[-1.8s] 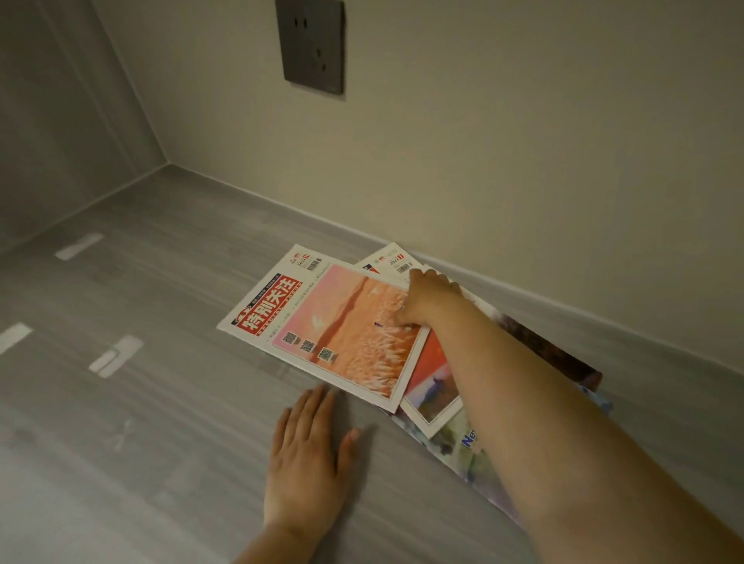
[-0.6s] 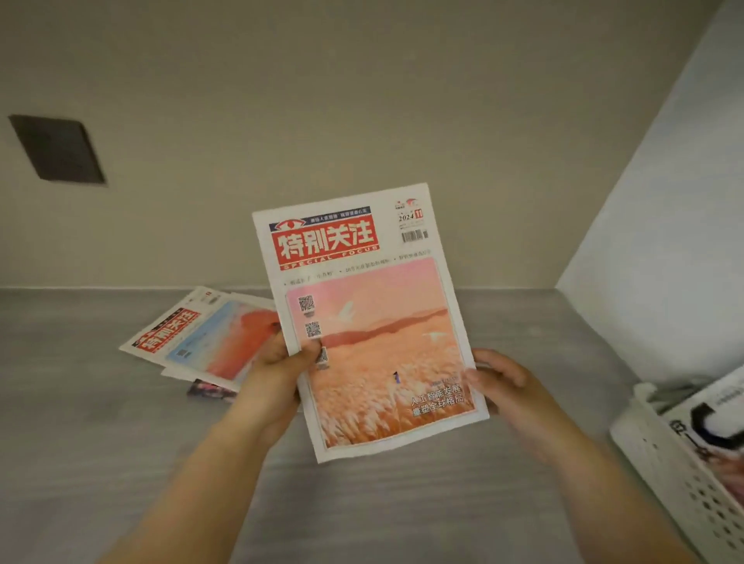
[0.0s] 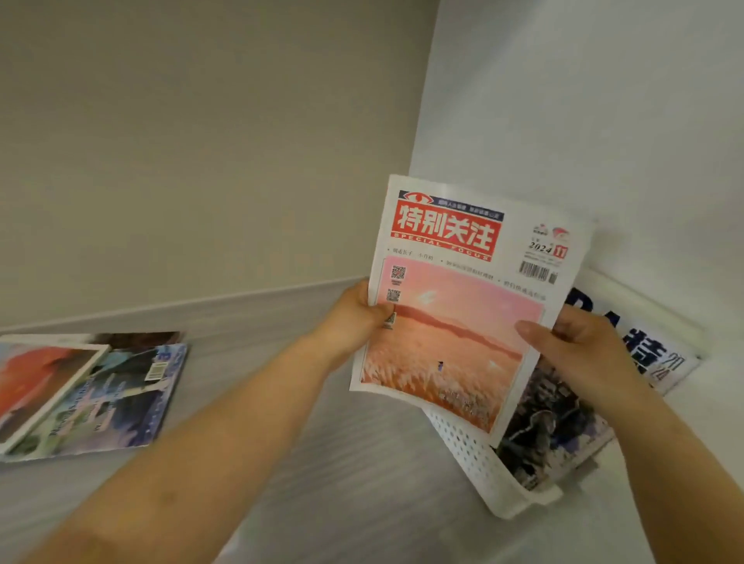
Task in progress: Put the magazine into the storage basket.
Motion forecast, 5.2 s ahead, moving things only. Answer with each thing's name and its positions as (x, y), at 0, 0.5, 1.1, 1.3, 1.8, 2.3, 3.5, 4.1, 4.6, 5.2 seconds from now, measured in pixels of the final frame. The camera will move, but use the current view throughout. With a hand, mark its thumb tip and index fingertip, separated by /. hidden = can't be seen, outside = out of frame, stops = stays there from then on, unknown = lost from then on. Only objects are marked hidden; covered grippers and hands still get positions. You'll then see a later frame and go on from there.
pink wheat-field cover magazine: (463, 305) (543, 327) (522, 360) (532, 365) (535, 369) (482, 396) stops
blue and red cover magazine: (33, 384) (33, 384) (33, 384) (33, 384) (33, 384) (33, 384) outside outside outside (139, 350)
left hand: (389, 300)/(403, 283) (470, 307)/(479, 302) (478, 326)/(479, 311) (480, 329)/(485, 317) (474, 334)/(468, 317) (298, 387)/(311, 381) outside outside outside (56, 340)/(43, 293)
right hand: (515, 314)/(506, 297) (578, 356)/(570, 342) (546, 393)/(547, 408) (560, 397)/(570, 416) (594, 407)/(590, 419) (451, 375)/(444, 394) (84, 442)/(97, 396) (61, 438)/(94, 394) (72, 420)/(88, 415) (210, 347)/(205, 339)

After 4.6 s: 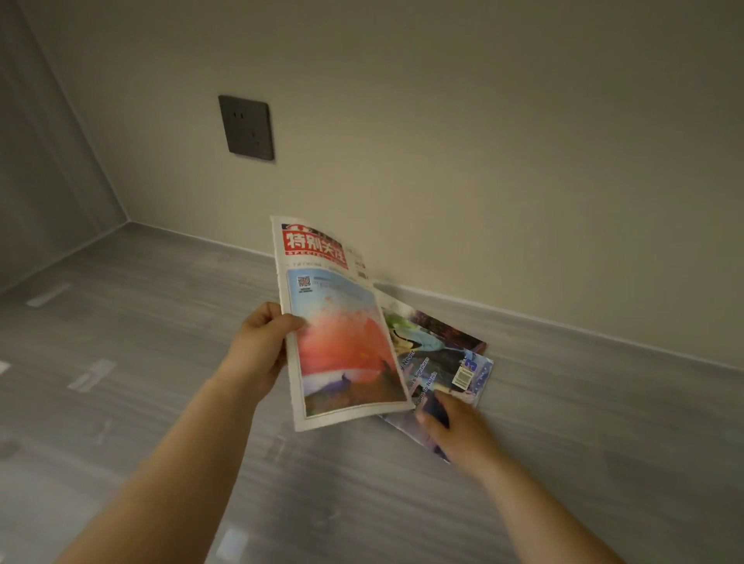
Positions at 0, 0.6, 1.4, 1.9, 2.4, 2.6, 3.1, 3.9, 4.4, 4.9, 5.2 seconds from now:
blue and red cover magazine: (337, 326) (550, 413) outside outside outside outside outside stops
magazine with woman on cover: (430, 366) (430, 366) (430, 366) (430, 366) (430, 366) (430, 366) (430, 366) (430, 366) (413, 374) (461, 413) (555, 445)
left hand: (303, 322)/(291, 323) (530, 396)/(560, 352) outside outside outside outside outside (328, 419)/(317, 387) (355, 407)/(344, 389) (446, 444)/(464, 430) (659, 487)/(716, 482)
right hand: (413, 407)/(416, 403) (668, 476)/(639, 445) unknown

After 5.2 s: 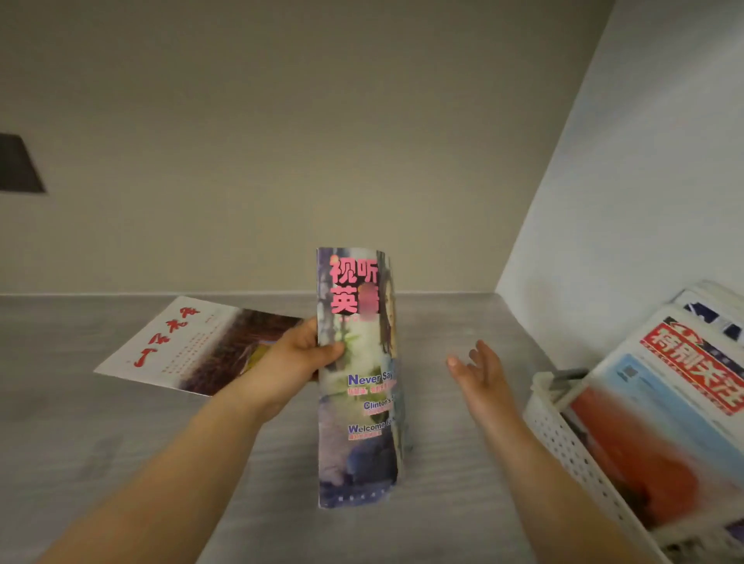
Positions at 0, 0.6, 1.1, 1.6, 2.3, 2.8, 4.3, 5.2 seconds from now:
magazine with woman on cover: (360, 374) (587, 359) (618, 427) (611, 440) (616, 425) stops
white magazine with red calligraphy: (209, 347) (209, 347) (209, 347) (209, 347) (209, 347) (209, 347) (287, 405) (568, 329)
left hand: (345, 344)/(359, 326) (563, 320)/(589, 311) (606, 357)/(619, 348) (608, 369)/(613, 348) (571, 387)/(570, 366) (199, 424)/(199, 398) (203, 413)/(210, 391) (475, 297)/(486, 283)
right hand: (444, 355)/(470, 335) (691, 409)/(697, 415) (714, 460)/(708, 460) (695, 469)/(717, 515) (743, 495)/outside (370, 423)/(371, 400) (236, 469)/(243, 434) (610, 389)/(608, 375)

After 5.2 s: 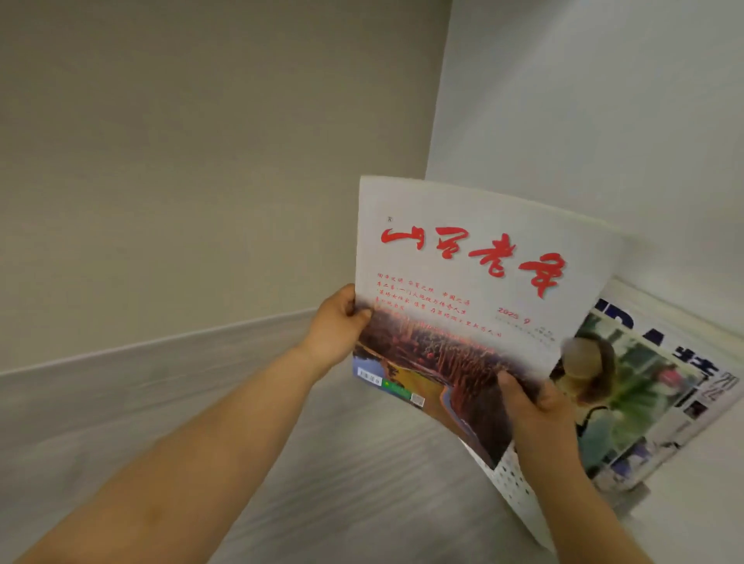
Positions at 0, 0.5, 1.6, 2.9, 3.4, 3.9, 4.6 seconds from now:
white magazine with red calligraphy: (471, 314) (590, 371) (578, 417) (412, 351) (75, 423) outside hidden
white plastic storage basket: (523, 491) (523, 491) (509, 462) (385, 469) outside outside hidden
left hand: (366, 307)/(376, 290) (490, 316)/(501, 305) (495, 385)/(490, 365) (322, 383)/(296, 395) outside unknown
right hand: (496, 371)/(494, 357) (604, 417)/(602, 418) (585, 466)/(617, 456) (452, 411)/(453, 368) (100, 474)/(94, 422) outside unknown

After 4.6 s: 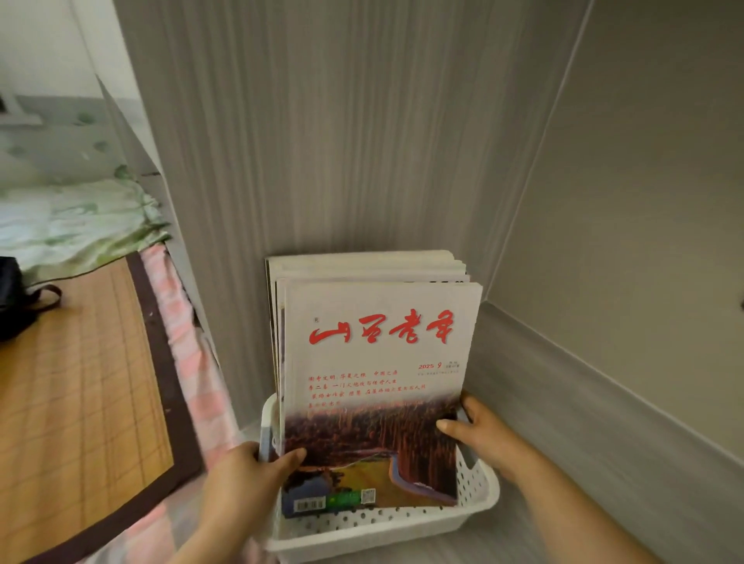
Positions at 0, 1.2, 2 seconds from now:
white magazine with red calligraphy: (374, 395) (349, 361) (342, 374)
white plastic storage basket: (378, 512) (351, 461) (353, 482)
left hand: (303, 439)/(283, 464) (278, 435)/(276, 445) (276, 434)/(287, 432)
right hand: (434, 418)/(432, 386) (434, 389)/(427, 381) (483, 408)/(485, 388)

